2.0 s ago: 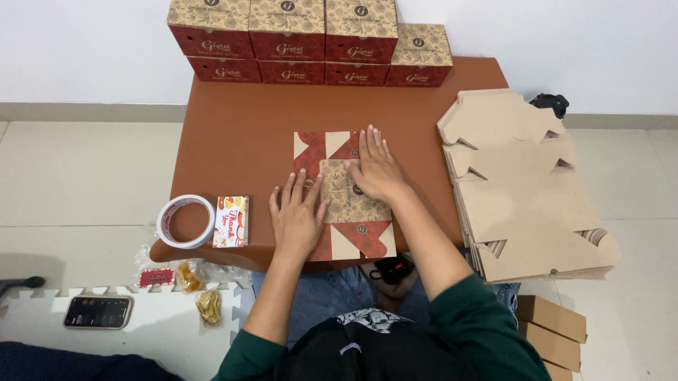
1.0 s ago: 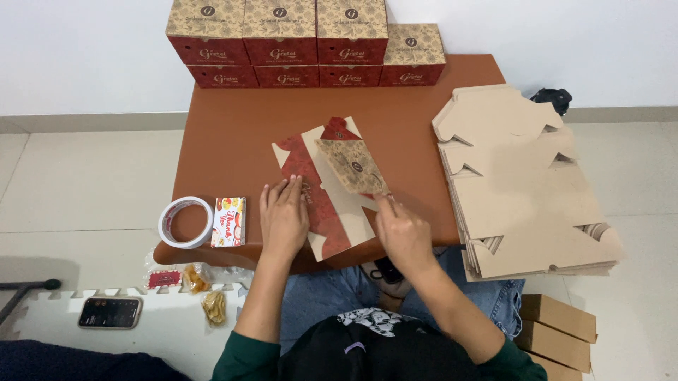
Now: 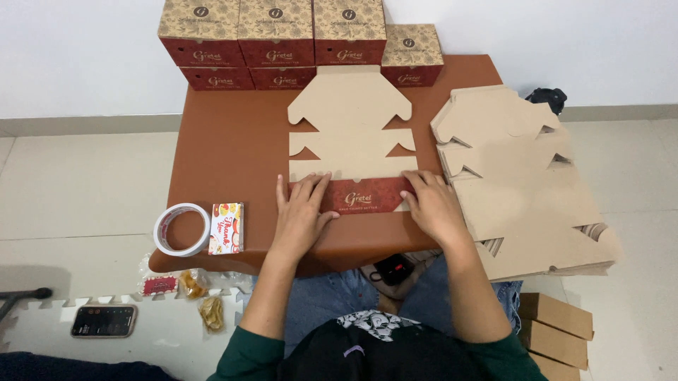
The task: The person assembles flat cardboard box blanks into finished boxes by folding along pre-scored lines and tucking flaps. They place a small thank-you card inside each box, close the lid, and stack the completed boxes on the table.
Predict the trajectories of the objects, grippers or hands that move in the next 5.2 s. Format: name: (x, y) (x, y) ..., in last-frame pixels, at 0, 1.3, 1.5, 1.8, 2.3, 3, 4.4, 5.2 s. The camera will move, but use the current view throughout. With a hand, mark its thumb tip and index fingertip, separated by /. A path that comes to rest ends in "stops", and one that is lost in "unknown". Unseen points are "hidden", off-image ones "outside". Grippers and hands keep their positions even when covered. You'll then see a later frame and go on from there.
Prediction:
red and tan cardboard box: (352, 148) (351, 165) (351, 164) (349, 164) (349, 164) (349, 163) (340, 165) (337, 165)
left hand: (337, 217)/(329, 175) (363, 248)/(358, 221) (370, 248)/(378, 219) (373, 246)/(374, 229) (375, 230)/(371, 222) (376, 229)/(373, 204) (376, 232)/(369, 199) (379, 239)/(381, 209)
right hand: (405, 194)/(403, 175) (380, 257)/(374, 240) (369, 266)/(373, 231) (381, 242)/(382, 214) (392, 223)/(430, 199) (392, 221)/(420, 188) (380, 213)/(374, 194) (370, 175)/(409, 147)

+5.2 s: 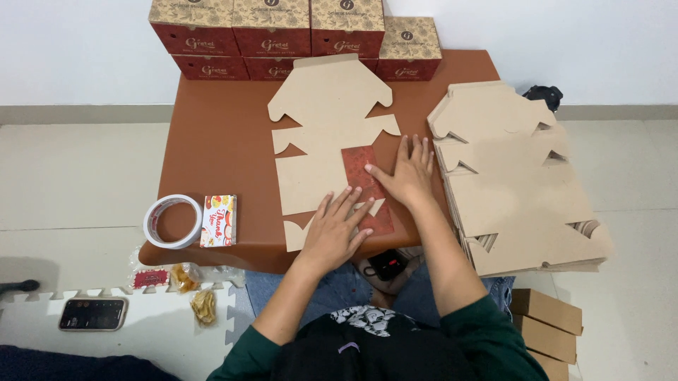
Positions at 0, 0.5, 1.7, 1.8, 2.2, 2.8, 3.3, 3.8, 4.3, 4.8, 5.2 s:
red and tan cardboard box: (332, 157) (330, 156) (336, 180) (336, 180) (335, 181) (333, 179) (335, 178) (343, 169) (348, 167) stops
left hand: (374, 232)/(375, 201) (372, 231)/(373, 201) (380, 267)/(380, 226) (380, 268)/(382, 226) (380, 268)/(382, 227) (380, 268)/(381, 228) (381, 265)/(383, 225) (390, 269)/(383, 208) (327, 273)/(297, 245) (350, 248)/(354, 237) (355, 228)/(352, 227)
right hand: (365, 168)/(404, 140) (353, 158)/(361, 135) (355, 149)/(360, 133) (355, 148)/(359, 133) (372, 136)/(383, 117) (341, 131)/(360, 114) (355, 111)/(373, 102) (390, 224)/(390, 191) (373, 259)/(369, 232) (388, 230)/(395, 202) (364, 237)/(380, 208)

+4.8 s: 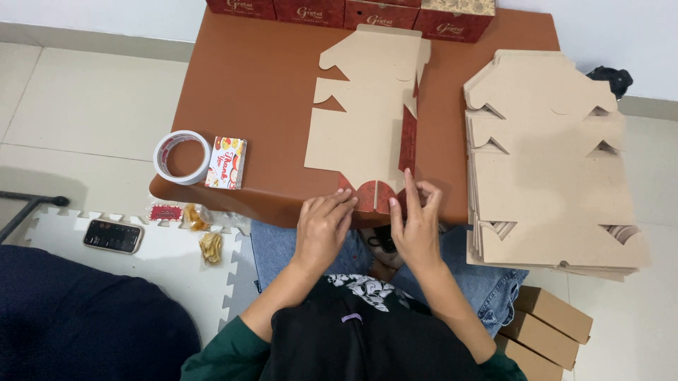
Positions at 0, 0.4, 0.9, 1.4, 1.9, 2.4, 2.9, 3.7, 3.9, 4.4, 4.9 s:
red and tan cardboard box: (367, 124) (366, 122) (365, 120) (368, 121) (381, 121) stops
left hand: (351, 211)/(358, 201) (360, 192)/(357, 190) (354, 198)/(350, 177) (342, 186)/(306, 150) (366, 191)/(363, 160) (363, 146)/(362, 119) (369, 135)/(329, 99) (376, 126)/(367, 97) (372, 107)/(365, 84) (358, 89)/(320, 59) (363, 87)/(358, 57)
right hand: (394, 200)/(407, 171) (368, 203)/(390, 175) (364, 201)/(390, 176) (365, 201)/(391, 175) (368, 200)/(371, 168) stops

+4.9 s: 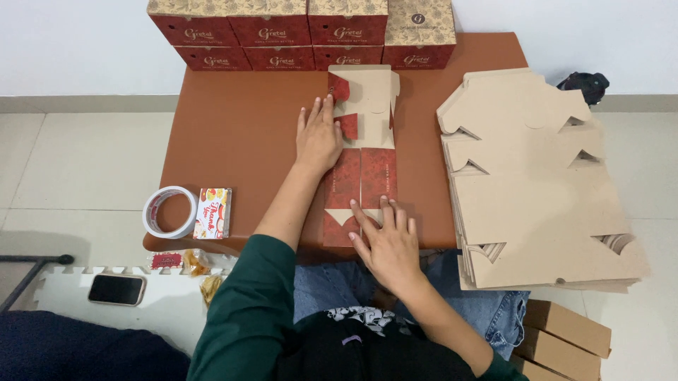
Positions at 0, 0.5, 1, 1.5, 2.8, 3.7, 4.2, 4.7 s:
red and tan cardboard box: (360, 156) (362, 158) (341, 164) (324, 160) (308, 156) (319, 162) (339, 183) (336, 170)
left hand: (338, 124)/(330, 97) (339, 102)/(339, 81) (306, 118)/(296, 100) (269, 170)/(267, 137) (334, 183)/(335, 187) (287, 208)/(296, 215) (307, 229)/(297, 218) (299, 233)/(298, 231)
right hand: (352, 236)/(352, 205) (347, 242)/(351, 205) (367, 250)/(359, 228) (411, 216)/(419, 195) (355, 205)/(354, 205) (370, 237)/(367, 234) (346, 220)/(330, 203) (359, 208)/(358, 208)

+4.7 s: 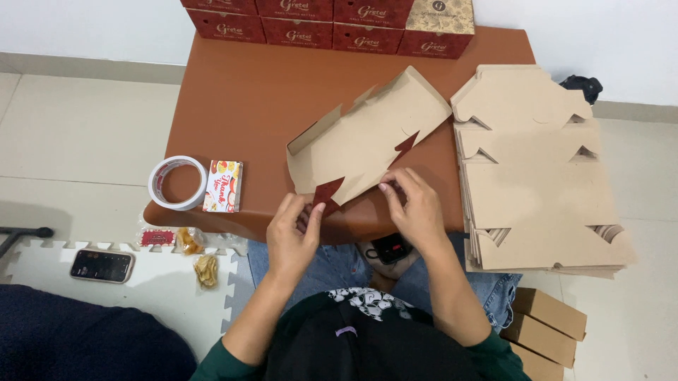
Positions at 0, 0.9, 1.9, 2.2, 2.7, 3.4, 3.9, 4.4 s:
red and tan cardboard box: (363, 145) (363, 140) (365, 135) (363, 135) (361, 137) (353, 133) (358, 147) (373, 141)
left hand: (322, 206)/(321, 204) (333, 200)/(333, 199) (344, 195)/(347, 185) (332, 188)/(336, 181) (333, 189)/(338, 183) (358, 199)/(360, 182) (300, 171)/(328, 160) (331, 150)/(335, 153)
right hand: (382, 185)/(381, 185) (366, 178)/(361, 184) (419, 156)/(418, 127) (410, 159)/(402, 152) (383, 165)/(379, 163) (378, 170)/(371, 167) (387, 204)/(378, 203) (350, 206)/(360, 181)

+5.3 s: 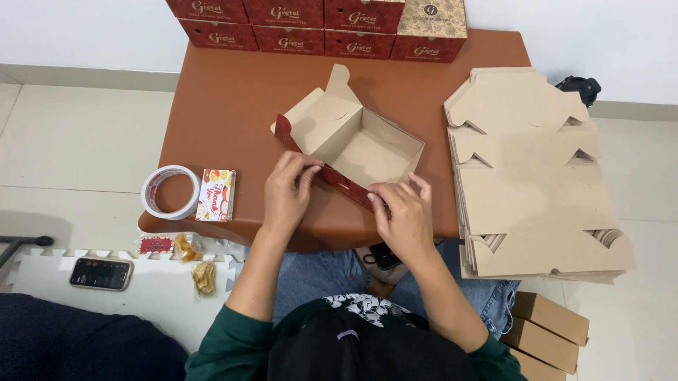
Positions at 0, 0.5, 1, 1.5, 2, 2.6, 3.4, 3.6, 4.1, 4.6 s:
red and tan cardboard box: (355, 143) (363, 139) (373, 154) (367, 137) stops
thank-you card: (216, 195) (216, 195) (216, 195) (216, 195) (211, 197) (204, 194) (349, 154) (362, 142) (367, 144) (364, 162)
left hand: (319, 166)/(321, 164) (333, 174)/(347, 169) (342, 205)/(343, 202) (323, 196)/(320, 178) (220, 222)/(186, 221) (211, 205)/(171, 191) (323, 143)/(324, 142) (333, 132)/(337, 131) (342, 140)/(345, 136) (345, 143)/(343, 144)
right hand: (372, 193)/(369, 191) (349, 203)/(350, 195) (408, 207)/(405, 201) (385, 193)/(391, 175) (222, 187)/(223, 167) (214, 177)/(209, 172) (377, 146)/(378, 137) (386, 136)/(385, 126) (393, 135)/(381, 133) (381, 147)/(377, 149)

